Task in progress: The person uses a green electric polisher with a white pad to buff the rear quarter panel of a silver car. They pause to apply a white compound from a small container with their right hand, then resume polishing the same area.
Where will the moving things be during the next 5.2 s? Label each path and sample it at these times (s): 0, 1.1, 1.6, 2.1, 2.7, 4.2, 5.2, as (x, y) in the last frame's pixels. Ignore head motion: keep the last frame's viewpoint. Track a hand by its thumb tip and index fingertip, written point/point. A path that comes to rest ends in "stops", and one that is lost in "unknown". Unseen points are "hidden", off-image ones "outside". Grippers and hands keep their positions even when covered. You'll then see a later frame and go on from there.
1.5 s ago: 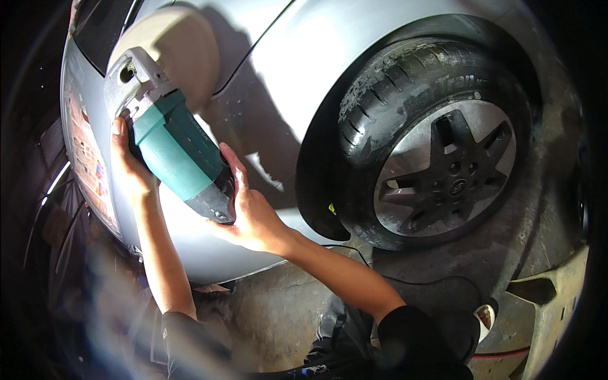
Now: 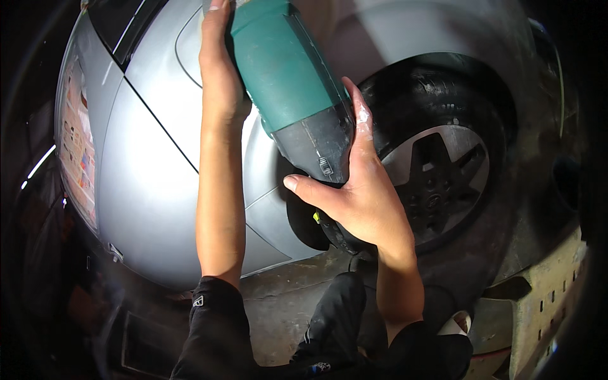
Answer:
green electric polisher with white pad: (280, 62) (336, 59) (254, 40) (253, 43) (278, 35) (292, 106) (197, 166)
left hand: (200, 9)/outside (344, 50)/(251, 35) (219, 40)/(188, 62) (221, 37)/(182, 65) (243, 21)/(189, 62) (283, 94)/(217, 77) (179, 166)/(153, 120)
right hand: (294, 182)/(349, 85) (389, 221)/(429, 143) (378, 198)/(390, 84) (374, 181)/(382, 79) (409, 169)/(409, 66) (336, 251)/(370, 157) (213, 254)/(245, 198)

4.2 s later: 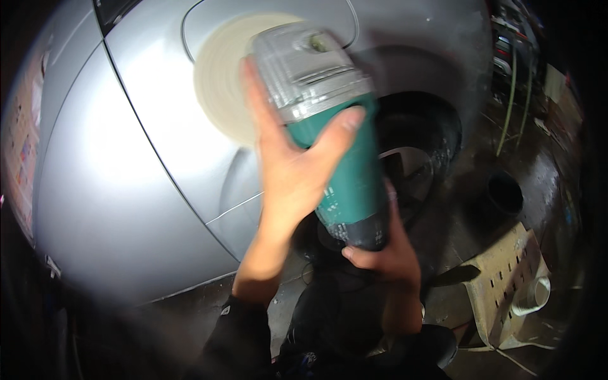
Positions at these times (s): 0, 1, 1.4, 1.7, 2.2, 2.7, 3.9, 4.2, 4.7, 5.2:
green electric polisher with white pad: (325, 123) (191, 172) (171, 197) (248, 233) (327, 177) (245, 237) (279, 235) (245, 136) (278, 205) (257, 151)
left hand: (347, 117)/(243, 70) (182, 171)/(138, 105) (136, 197)/(143, 172) (238, 249)/(223, 221) (352, 197)/(255, 140) (237, 253)/(222, 216) (255, 269)/(278, 207) (207, 200)/(229, 139) (288, 237)/(263, 215) (260, 177)/(236, 191)
right hand: (347, 255)/(367, 174) (200, 275)/(237, 210) (227, 274)/(237, 207) (318, 284)/(310, 223) (348, 267)/(368, 204) (319, 286)/(311, 223) (393, 271)/(352, 191) (371, 189)/(348, 73) (414, 258)/(352, 138) (397, 209)/(333, 84)

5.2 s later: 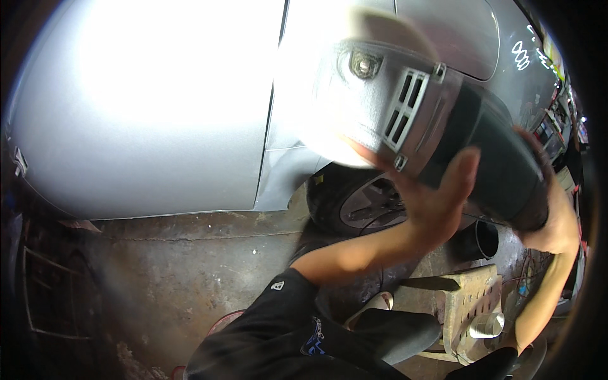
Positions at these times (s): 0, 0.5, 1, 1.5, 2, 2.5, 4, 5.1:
green electric polisher with white pad: (442, 123) (445, 111) (249, 153) (259, 136) (242, 144) (184, 127) (436, 90) (398, 78)
left hand: (461, 155)/(363, 135) (481, 140)/(357, 64) (244, 172)/(189, 127) (258, 155)/(215, 103) (232, 157)/(191, 107) (147, 134)/(169, 102) (464, 45)/outside outside
right hand: (514, 225)/(518, 132) (470, 234)/(484, 150) (287, 235)/(308, 169) (268, 222)/(312, 167) (257, 227)/(293, 168) (243, 218)/(264, 143) (385, 204)/(438, 138) (373, 226)/(408, 135)

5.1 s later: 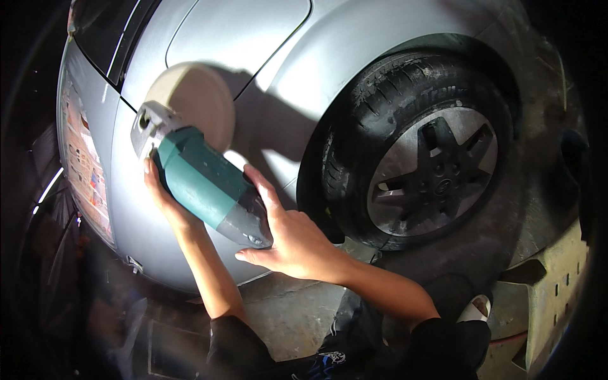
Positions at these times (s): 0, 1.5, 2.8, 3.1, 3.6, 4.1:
green electric polisher with white pad: (195, 166) (264, 75) outside (293, 46) (195, 126) (274, 78)
left hand: (141, 171)/(164, 143) (180, 31)/(228, 19) outside/(201, 4) (273, 24)/(220, 59) (160, 122)/(149, 123) (237, 25)/(223, 18)
right hand: (248, 256)/(260, 170) (305, 216)/(349, 86) (415, 103)/(408, 4) (447, 180)/(415, 42) (276, 217)/(271, 113) (307, 211)/(344, 107)

